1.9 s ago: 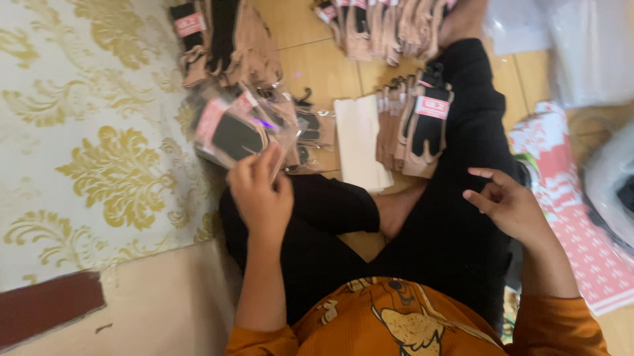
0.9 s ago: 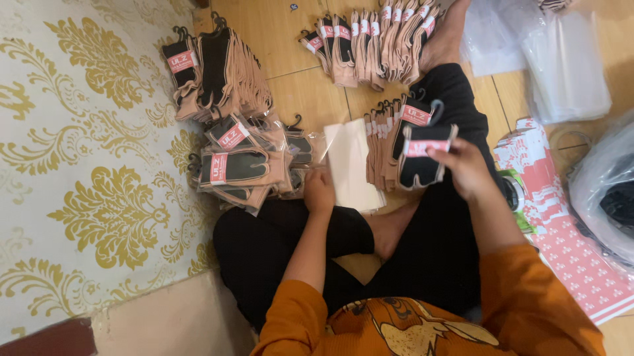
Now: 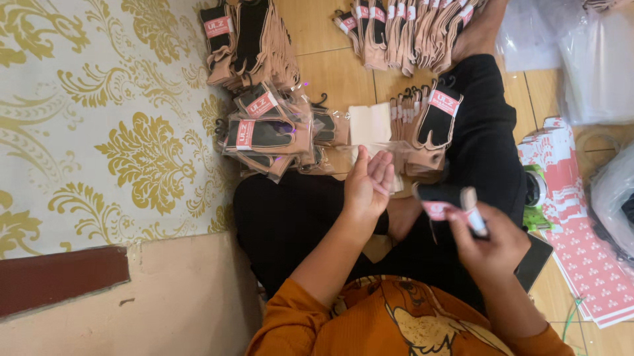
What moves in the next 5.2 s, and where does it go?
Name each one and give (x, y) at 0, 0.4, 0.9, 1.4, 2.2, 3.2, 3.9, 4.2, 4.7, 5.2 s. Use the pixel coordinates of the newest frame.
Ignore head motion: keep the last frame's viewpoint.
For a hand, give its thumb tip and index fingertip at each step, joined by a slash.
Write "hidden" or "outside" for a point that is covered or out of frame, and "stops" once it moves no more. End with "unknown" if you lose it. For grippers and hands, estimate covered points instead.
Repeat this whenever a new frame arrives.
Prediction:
pair of black and beige toe socks: (448, 210) (436, 218) (436, 197) (459, 248) (514, 239) (512, 241) (492, 223) (480, 218) (255, 152) (254, 150)
clear plastic sleeve: (374, 158) (415, 178) (421, 182) (463, 252) (516, 243) (511, 238) (489, 219) (478, 211) (255, 153) (254, 150)
left hand: (362, 149)/(373, 155) (416, 184)/(412, 189) (425, 185)/(427, 187) (438, 202)/(446, 203) (446, 209)/(450, 177) (505, 218)/(502, 213) (481, 197)/(476, 192) (465, 208)/(459, 174) (300, 169)/(293, 153) (357, 163)/(346, 161)
right hand: (455, 210)/(465, 205) (434, 205)/(459, 168) (436, 221)/(442, 176) (524, 260)/(507, 225) (574, 259)/(563, 265) (595, 219)/(572, 232) (547, 227)/(545, 226) (498, 207)/(560, 162) (465, 191)/(470, 168) (443, 110)/(462, 106)

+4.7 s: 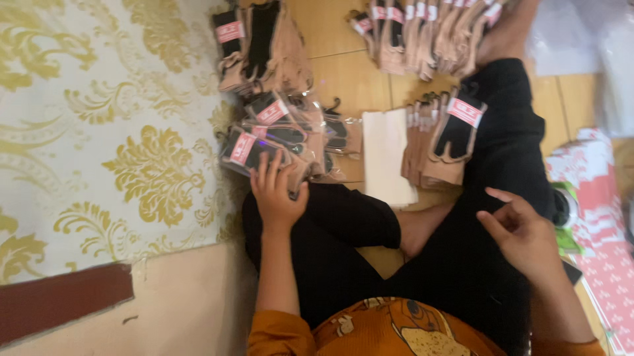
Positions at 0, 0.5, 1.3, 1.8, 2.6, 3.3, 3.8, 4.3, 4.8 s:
pair of black and beige toe socks: (456, 133) (448, 135) (444, 224) (449, 233) (447, 228) (491, 283) (500, 245) (505, 256) (526, 277)
clear plastic sleeve: hidden hidden (393, 147) (435, 196) (443, 219) (491, 283) (502, 248) (506, 249) (528, 272)
left hand: (306, 181)/(300, 164) (368, 169)/(357, 167) (379, 148)/(387, 160) (429, 194)/(423, 200) (410, 196)/(449, 202) (479, 234)/(471, 219) (441, 183)/(437, 163) (515, 207)/(511, 195) (513, 240)/(487, 240)
right hand: (482, 211)/(489, 186) (462, 117)/(483, 112) (446, 230)/(462, 229) (448, 220)/(482, 183) (466, 248)/(490, 185) (487, 230)/(493, 219) (571, 275)/(560, 281) (548, 212)/(541, 216) (581, 233)/(581, 250)

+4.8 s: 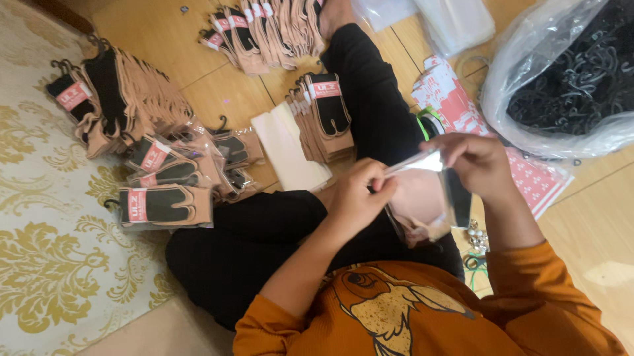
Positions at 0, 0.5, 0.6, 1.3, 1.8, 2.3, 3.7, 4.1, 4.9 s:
pair of black and beige toe socks: (418, 203) (397, 198) (396, 200) (157, 215) (165, 212) stops
clear plastic sleeve: (418, 198) (397, 196) (396, 199) (157, 215) (165, 212) stops
pair of black and beige toe socks: (331, 112) (331, 112) (331, 112) (331, 112) (338, 111) (329, 107) (356, 187) (408, 214) (412, 181)
clear plastic sleeve: hidden hidden hidden hidden hidden (278, 154) (345, 186) (405, 213) (419, 183)
left hand: (394, 178)/(375, 188) (367, 201)/(372, 165) (370, 207)/(377, 168) (214, 213)/(197, 194) (281, 168)/(273, 170) (265, 150)/(271, 154) (314, 175)/(347, 176) (378, 188)/(380, 189) (382, 210)/(363, 148)
right hand: (441, 147)/(446, 161) (457, 164)/(463, 164) (456, 167)/(460, 168) (373, 173)/(370, 154) (337, 87)/(348, 80) (330, 104)/(334, 96) (346, 160)/(319, 156) (407, 189)/(401, 179) (494, 182)/(478, 178)

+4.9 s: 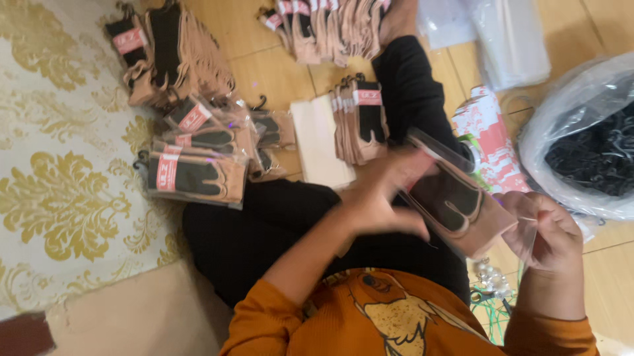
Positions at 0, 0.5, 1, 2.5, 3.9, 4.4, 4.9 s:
pair of black and beige toe socks: (456, 203) (449, 204) (456, 217) (183, 170) stops
clear plastic sleeve: (464, 206) (448, 196) (454, 211) (184, 170) stops
pair of black and beige toe socks: (369, 119) (369, 119) (369, 119) (369, 119) (379, 189) (383, 205) (385, 205)
clear plastic sleeve: hidden hidden hidden hidden (326, 146) (339, 172) (363, 189)
left hand: (424, 223)/(418, 158) (430, 155)/(434, 151) (434, 189)/(417, 187) (230, 195)/(224, 169) (308, 131)/(318, 145) (333, 168)/(337, 176) (352, 174)/(348, 174)
right hand: (539, 222)/(522, 214) (474, 151)/(471, 154) (489, 171)/(492, 178) (408, 169)/(408, 154) (381, 194)/(385, 186) (381, 191)/(396, 154) (404, 188)/(393, 168)

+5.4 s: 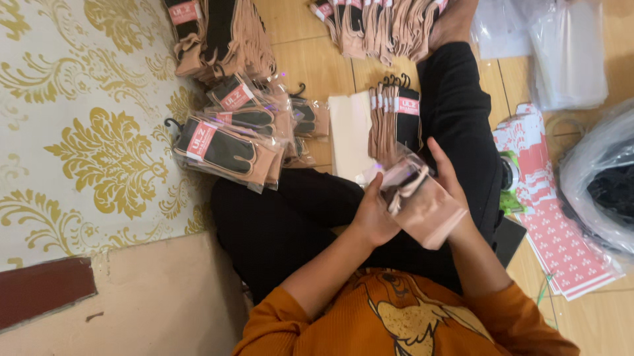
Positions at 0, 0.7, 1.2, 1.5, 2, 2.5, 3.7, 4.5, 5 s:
pair of black and beige toe socks: (423, 201) (450, 251) (452, 251) (446, 195) (469, 212) (494, 227) (457, 189) (463, 197) (214, 147)
clear plastic sleeve: (414, 190) (450, 251) (451, 251) (450, 197) (471, 203) (492, 222) (456, 187) (465, 194) (214, 147)
left hand: (382, 169)/(411, 180) (434, 193)/(427, 180) (429, 191)/(424, 186) (382, 139)/(381, 140) (483, 179)/(477, 166) (477, 192)/(470, 199) (435, 193)/(443, 166) (445, 208)/(456, 178) (263, 169)/(255, 143)
right hand: (419, 189)/(434, 142) (439, 206)/(447, 207) (444, 209)/(450, 199) (509, 220)/(500, 221) (511, 166)/(509, 167) (532, 191)/(535, 208) (472, 207)/(497, 177) (456, 201)/(457, 156) (425, 156)/(427, 141)

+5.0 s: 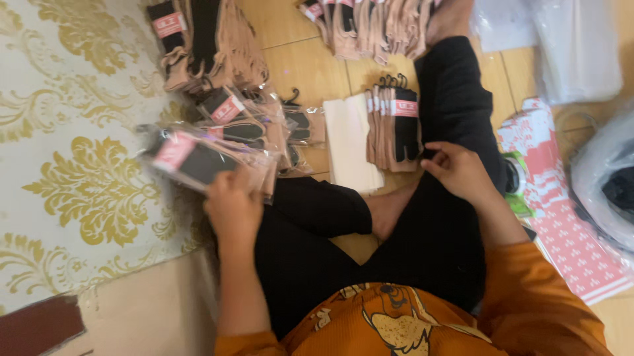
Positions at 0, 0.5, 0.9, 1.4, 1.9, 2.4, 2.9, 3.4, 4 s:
pair of black and beige toe socks: (405, 130) (407, 134) (402, 133) (423, 124) (403, 131) (483, 180) (412, 210) (416, 223) (396, 197)
clear plastic sleeve: hidden hidden hidden hidden hidden (338, 127) (375, 157) (391, 189) (393, 187)
stack of labelled toe socks: (389, 128) (389, 128) (394, 125) (418, 108) (403, 130) (399, 125) stops
left hand: (254, 189)/(243, 163) (345, 165)/(327, 155) (405, 126)/(374, 108) (432, 113)/(396, 83) (363, 148)/(347, 133) (335, 149)/(336, 152) (352, 143)/(361, 152) (395, 189)/(390, 191) (374, 180)/(405, 192)
right hand: (424, 165)/(427, 149) (412, 112)/(429, 95) (405, 115)/(423, 115) (425, 109)/(433, 106) (409, 118)/(426, 116) (504, 168)/(496, 160) (419, 217)/(441, 199) (434, 213)/(433, 179) (412, 210)/(418, 159)

